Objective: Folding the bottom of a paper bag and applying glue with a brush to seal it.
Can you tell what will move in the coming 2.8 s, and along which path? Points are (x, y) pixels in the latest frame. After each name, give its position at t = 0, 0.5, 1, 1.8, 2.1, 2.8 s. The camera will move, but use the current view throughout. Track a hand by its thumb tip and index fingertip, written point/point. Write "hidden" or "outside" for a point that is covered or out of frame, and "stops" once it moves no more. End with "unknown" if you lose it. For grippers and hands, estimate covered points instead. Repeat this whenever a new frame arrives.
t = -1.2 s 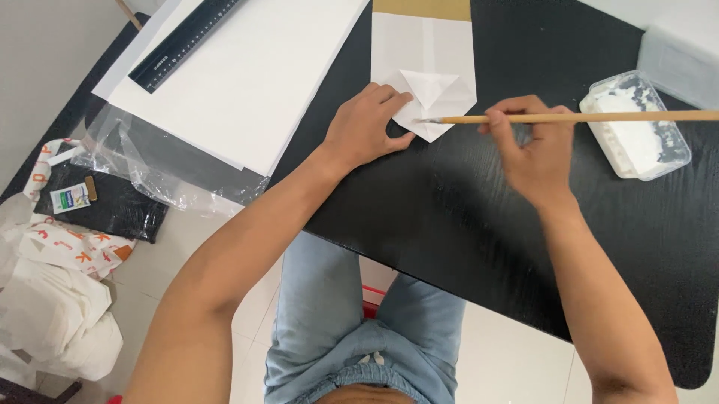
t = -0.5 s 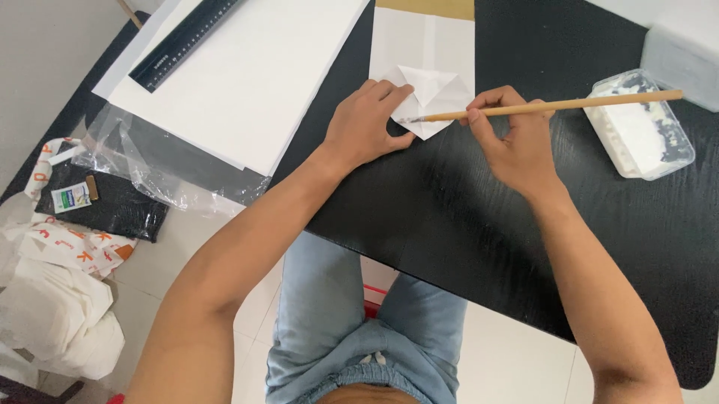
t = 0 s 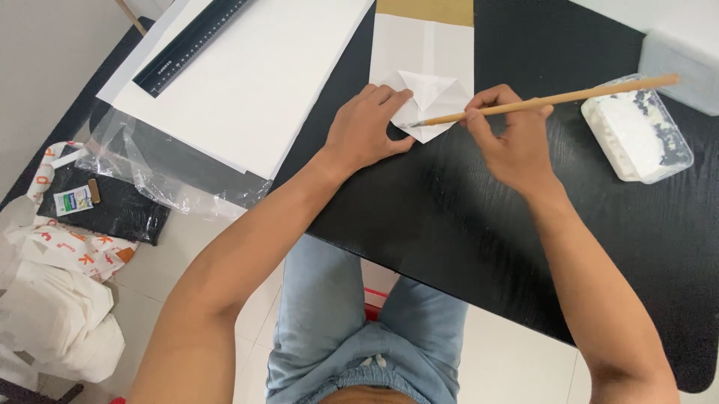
wooden-handled glue brush: (545, 101) (541, 96) (538, 92) (567, 111) (588, 139) (579, 130)
right hand: (471, 109)/(467, 111) (471, 107)/(466, 112) (467, 106)/(464, 110) (492, 101)/(487, 107) (518, 120)/(515, 126) (511, 117)/(509, 127)

